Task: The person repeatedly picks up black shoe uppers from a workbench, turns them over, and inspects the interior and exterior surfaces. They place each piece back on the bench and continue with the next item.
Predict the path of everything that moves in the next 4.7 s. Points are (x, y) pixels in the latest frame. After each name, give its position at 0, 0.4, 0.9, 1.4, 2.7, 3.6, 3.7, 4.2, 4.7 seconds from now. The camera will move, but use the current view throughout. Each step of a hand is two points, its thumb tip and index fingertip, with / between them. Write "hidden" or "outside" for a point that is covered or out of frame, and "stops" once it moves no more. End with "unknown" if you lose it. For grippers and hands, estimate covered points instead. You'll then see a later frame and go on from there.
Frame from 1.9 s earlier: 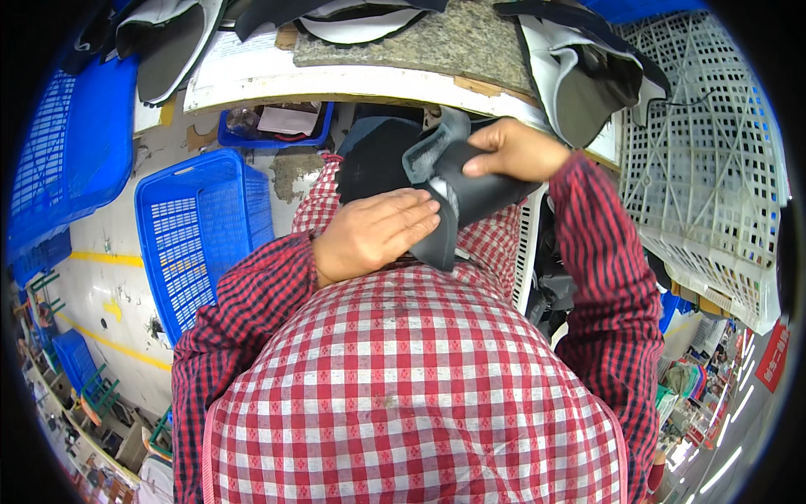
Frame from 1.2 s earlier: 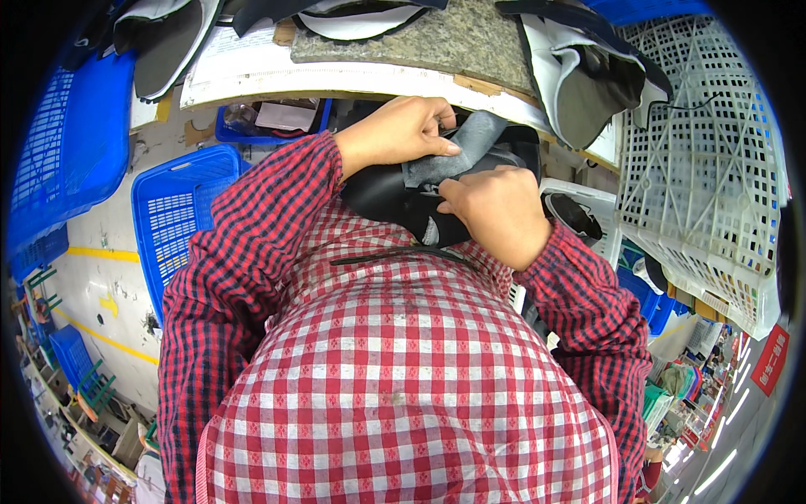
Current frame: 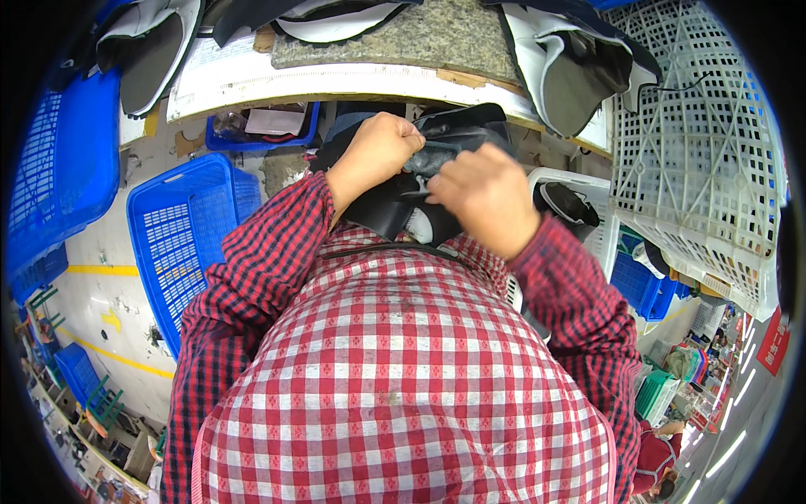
black shoe upper with grey lining: (422, 174) (424, 177) (423, 178) (419, 178) (427, 188) (429, 185) (429, 184) (435, 181) (436, 185)
left hand: (423, 142)/(417, 147) (420, 138)/(416, 155) (406, 155)/(417, 148) (402, 158)/(414, 151) (419, 201)/(423, 192) (425, 196)/(426, 187) (423, 195)/(422, 187) (429, 148)/(433, 147) (427, 154)/(433, 149)
right hand: (441, 198)/(445, 192) (446, 188)/(451, 173) (444, 172)/(456, 149) (438, 170)/(450, 150) (460, 185)/(463, 147) (456, 186)/(461, 154) (454, 185)/(461, 154) (466, 174)/(475, 165) (465, 175)/(486, 152)

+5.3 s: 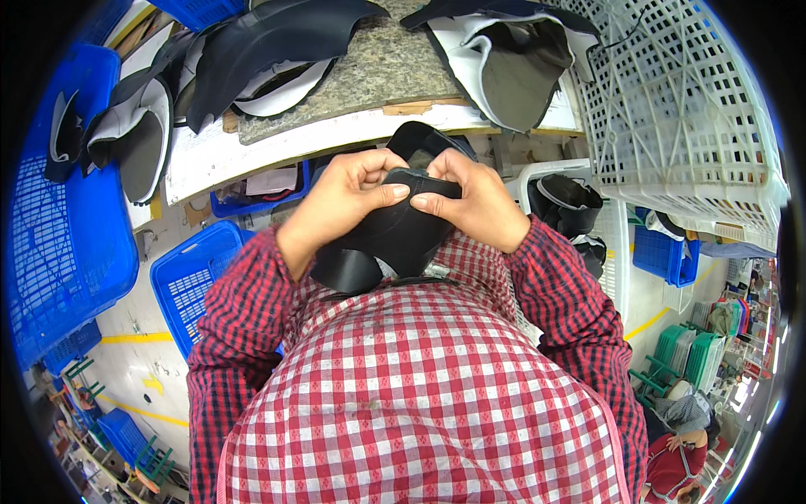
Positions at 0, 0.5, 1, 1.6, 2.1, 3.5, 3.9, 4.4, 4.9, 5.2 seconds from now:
black shoe upper with grey lining: (393, 220) (383, 221) (379, 222) (351, 207) (61, 204) stops
black shoe upper with olive and white lining: (132, 135) (132, 135) (132, 135) (132, 135) (136, 133) (369, 68) (368, 47) (341, 49) (369, 41) (365, 41)
left hand: (409, 190)/(414, 183) (408, 175)/(410, 183) (400, 186)/(403, 186) (269, 246)/(260, 237) (92, 115)/(96, 96) (332, 112)/(326, 76) (275, 134)/(285, 104) (287, 113)/(295, 81) (314, 85)/(314, 54) (302, 88)/(300, 54)
right hand: (414, 201)/(430, 184) (408, 210)/(425, 190) (405, 205)/(421, 187) (413, 199)/(407, 176) (352, 205)/(345, 196) (419, 96)/(418, 83) (536, 28)/(529, 33) (453, 93)/(420, 112) (396, 52)/outside (394, 41)/(392, 20)

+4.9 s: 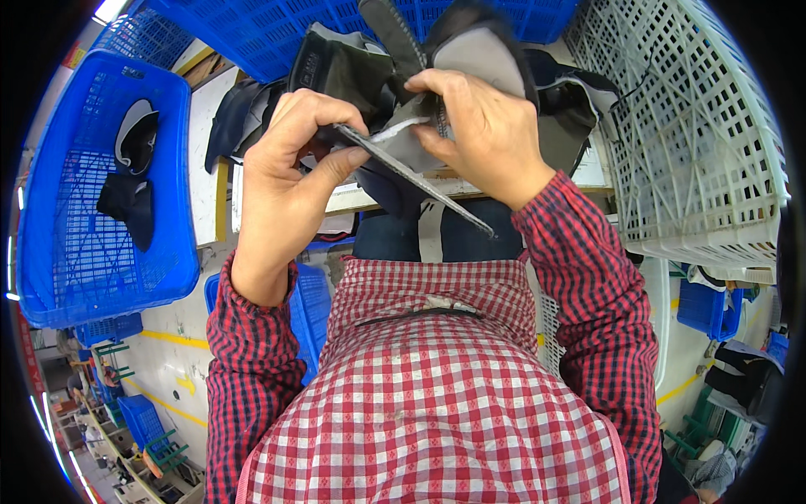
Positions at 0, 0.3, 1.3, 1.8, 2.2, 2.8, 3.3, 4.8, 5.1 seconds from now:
black shoe upper with olive and white lining: (409, 113) (406, 113) (411, 183) (404, 172) (361, 66) (379, 152) (377, 163) (440, 203) (432, 234)
left hand: (360, 159)/(358, 137) (352, 160)/(349, 134) (372, 260)/(373, 226) (363, 249)/(361, 222) (312, 132)/(300, 95) (412, 183)/(446, 174) (402, 200)/(425, 185) (268, 217)/(293, 225) (395, 283)/(404, 271)
right hand: (429, 126)/(421, 83) (425, 118)/(422, 101) (437, 224)/(432, 217) (450, 239)/(433, 218) (424, 149)/(425, 133) (443, 136)/(430, 145) (434, 144)/(433, 151) (454, 270)/(459, 261) (455, 296)/(456, 292)

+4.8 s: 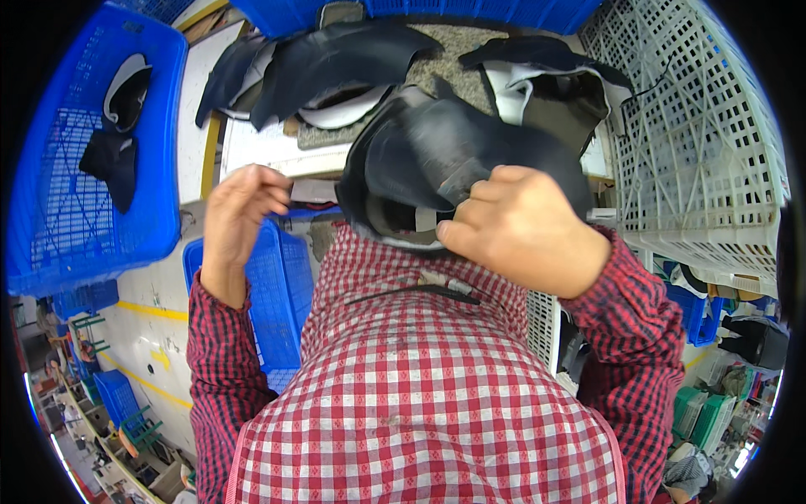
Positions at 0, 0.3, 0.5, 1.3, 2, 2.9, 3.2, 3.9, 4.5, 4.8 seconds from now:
black shoe upper with olive and white lining: (447, 170) (428, 210) (429, 211) (428, 219) (439, 219) (386, 240) (431, 260) (431, 251) (421, 247) (405, 248)
left hand: (258, 170)/(285, 181) (390, 252)/(398, 241) (400, 264)/(400, 234) (416, 261)/(432, 236) (420, 269)/(442, 242) (380, 213)/(371, 210) (394, 230)/(403, 224) (403, 233)/(419, 228) (386, 239)/(376, 211) (386, 238)/(370, 214)
right hand: (466, 240)/(473, 231) (458, 269)/(460, 265) (455, 271)/(458, 270) (449, 253)/(456, 249) (449, 253)/(463, 252) (388, 236)/(405, 221) (456, 277)/(465, 267) (429, 264)/(429, 259) (426, 254)/(430, 241) (397, 248)/(419, 223)

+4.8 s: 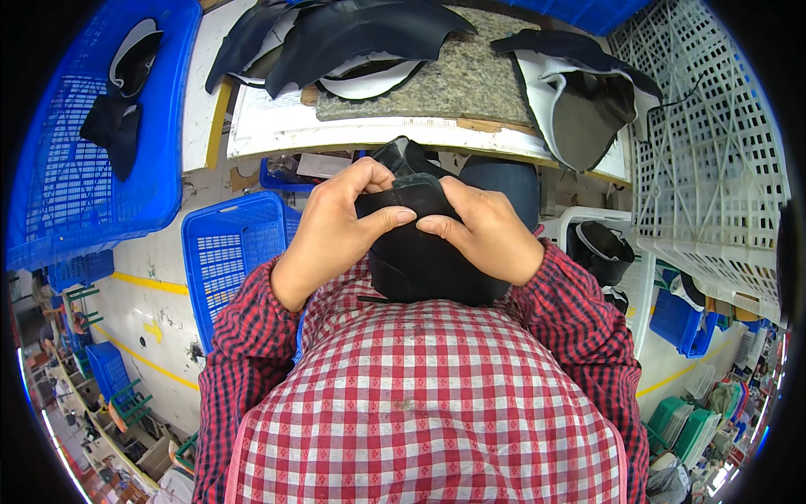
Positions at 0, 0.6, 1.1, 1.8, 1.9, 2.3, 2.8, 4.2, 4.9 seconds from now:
black shoe upper with olive and white lining: (426, 229) (420, 233) (391, 240) (448, 218) (444, 215) (412, 207) (393, 207) (463, 190) (438, 231)
left hand: (407, 218)/(392, 191) (405, 216)/(396, 206) (241, 131)/(265, 154) (390, 258)/(408, 195) (395, 233)/(405, 197) (366, 152)/(362, 133) (378, 227)/(389, 214) (431, 188)/(446, 149) (432, 286)/(425, 285)
right hand: (418, 228)/(441, 205) (415, 223)/(428, 209) (496, 229)/(492, 199) (507, 208)/(504, 198) (501, 206)/(496, 192) (477, 235)/(480, 207) (493, 266)/(497, 252) (456, 225)/(451, 216) (492, 165)/(500, 175)

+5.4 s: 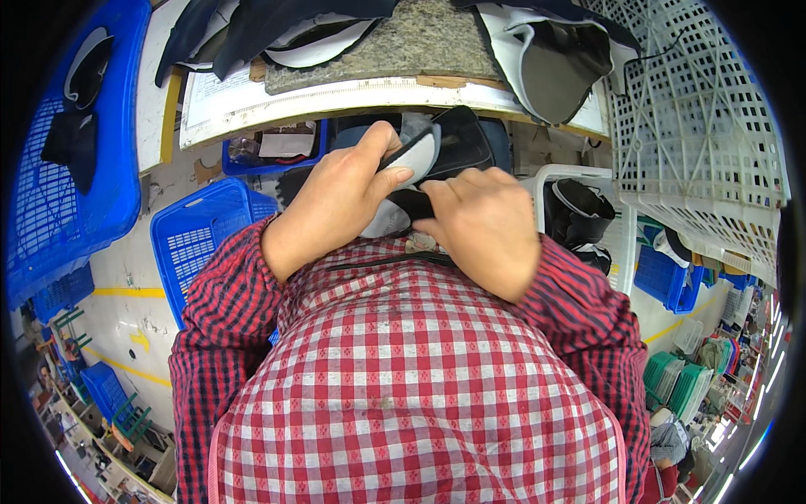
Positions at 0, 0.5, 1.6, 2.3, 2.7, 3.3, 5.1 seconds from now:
black shoe upper with olive and white lining: (409, 176) (385, 166) (394, 186) (396, 188) (397, 188) (397, 188) (409, 185)
left hand: (402, 178)/(392, 153) (358, 231)/(367, 224) (389, 165)/(396, 157) (393, 164)/(400, 157) (392, 167)/(403, 160) (395, 170)/(403, 162) (395, 168)/(412, 154)
right hand: (431, 220)/(449, 201) (415, 175)/(411, 152) (422, 191)/(429, 167) (421, 183)/(435, 161) (423, 183)/(437, 162) (423, 182)/(436, 163) (436, 175)/(462, 145)

